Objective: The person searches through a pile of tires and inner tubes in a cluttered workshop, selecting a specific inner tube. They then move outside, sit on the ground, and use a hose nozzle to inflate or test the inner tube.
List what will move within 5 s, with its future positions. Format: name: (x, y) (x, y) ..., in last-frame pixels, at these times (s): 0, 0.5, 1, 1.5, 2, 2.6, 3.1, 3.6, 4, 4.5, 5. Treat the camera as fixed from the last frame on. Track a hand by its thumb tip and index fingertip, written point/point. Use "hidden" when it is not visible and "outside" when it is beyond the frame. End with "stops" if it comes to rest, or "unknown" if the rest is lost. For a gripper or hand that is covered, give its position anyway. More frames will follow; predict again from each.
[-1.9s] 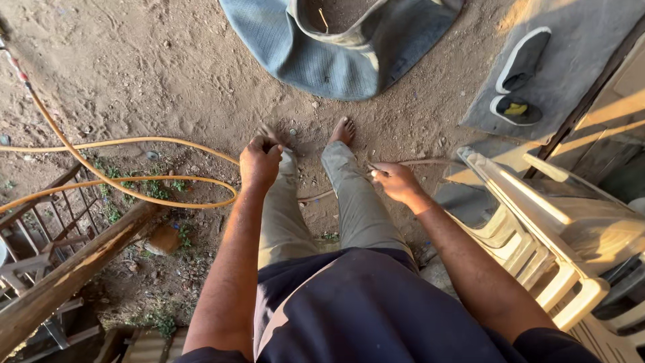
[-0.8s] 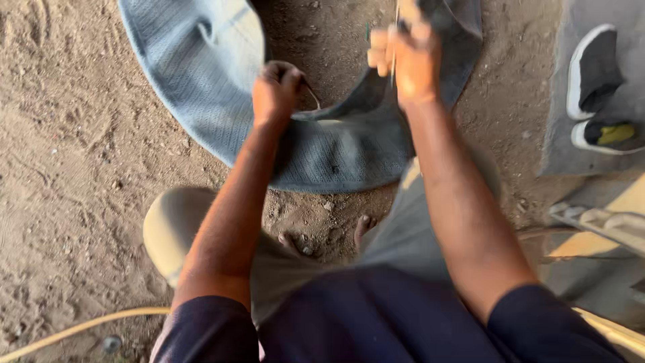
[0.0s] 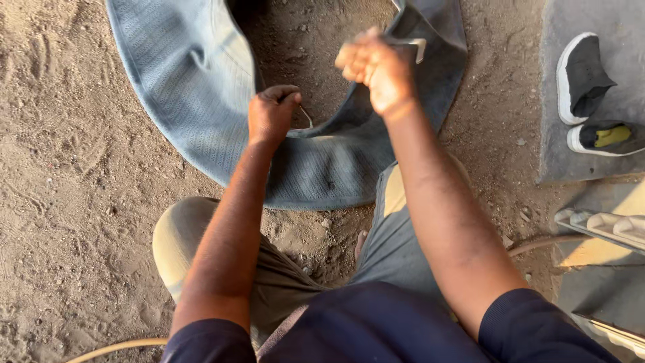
blue-gray deflated inner tube: (234, 111) (197, 114) (185, 121) (184, 125) (198, 121) (216, 106) (227, 101) (196, 119) (197, 126) (197, 128) (200, 132)
L-shaped metal valve tool: (405, 43) (320, 46) (317, 44) (310, 49) (307, 63) (312, 66) (314, 66) (312, 64) (311, 56) (313, 64) (328, 70)
left hand: (296, 96)/(295, 90) (308, 94)/(307, 88) (311, 88)/(311, 83) (311, 90)/(313, 85) (315, 93)/(316, 87) (315, 90)/(315, 90) (315, 93)/(316, 92) (317, 92)/(315, 87) (321, 89)/(317, 91) (323, 89)/(320, 89) (326, 92)/(321, 86)
right hand: (373, 34)/(357, 42) (309, 56)/(307, 42) (305, 63)/(304, 53) (301, 66)/(302, 57) (300, 75)/(303, 71) (304, 72)/(299, 68) (306, 73)/(301, 69) (306, 72)/(303, 70) (307, 71)/(303, 69) (308, 72)/(306, 68) (310, 75)/(315, 73)

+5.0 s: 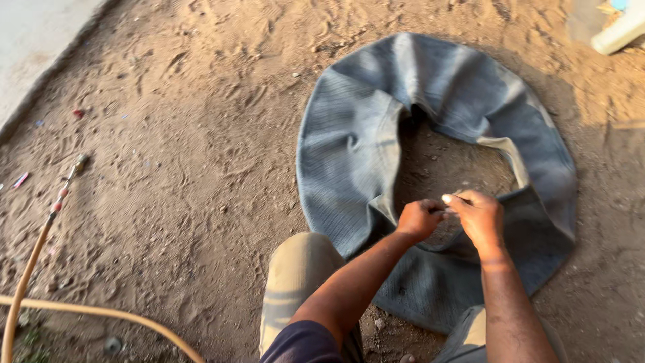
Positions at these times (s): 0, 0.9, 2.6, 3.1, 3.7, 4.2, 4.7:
L-shaped metal valve tool: (462, 200) (451, 187) (461, 167) (440, 152) (408, 130) hidden hidden
yellow air hose with nozzle: (25, 282) (25, 282) (25, 282) outside (139, 212) (399, 215) (423, 127)
left hand: (447, 214)/(442, 207) (441, 212)/(439, 208) (400, 174)/(392, 162) outside (190, 234)/(171, 225) (305, 275)/(296, 251) (325, 152)/(311, 127)
right hand: (446, 197)/(449, 196) (458, 190)/(449, 177) (453, 178)/(445, 176) (425, 186)/(422, 190) (391, 135)/(385, 135) (503, 113)/(519, 113) (578, 179)/(568, 202)

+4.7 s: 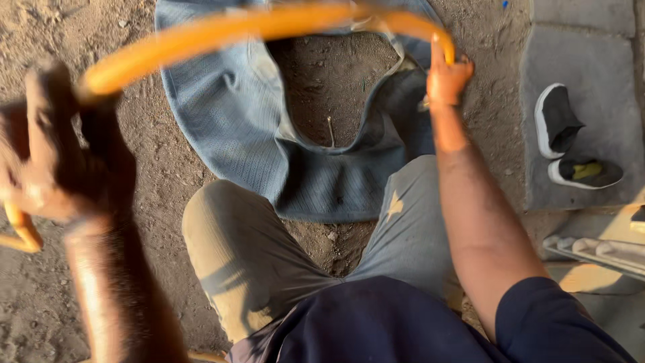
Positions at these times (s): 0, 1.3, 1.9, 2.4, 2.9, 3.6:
blue-gray deflated inner tube: (260, 126) (212, 129) (228, 126) (227, 123) (231, 130) (232, 131)
L-shaped metal valve tool: hidden (411, 36) (378, 29) (366, 30) (351, 38) (347, 59)
yellow air hose with nozzle: (232, 28) (361, 174) (364, 151) (355, 152) (328, 155) (317, 170)
left hand: (137, 105)/(100, 81) (261, 130)/(257, 133) (282, 81)/(298, 115) (286, 86)/(292, 121) (296, 100)/(300, 111) (295, 101)/(296, 128)
right hand: (438, 32)/(437, 59) (412, 24)/(397, 58) (371, 22)/(363, 58) (359, 25)/(354, 63) (346, 27)/(346, 67) (339, 46)/(340, 79)

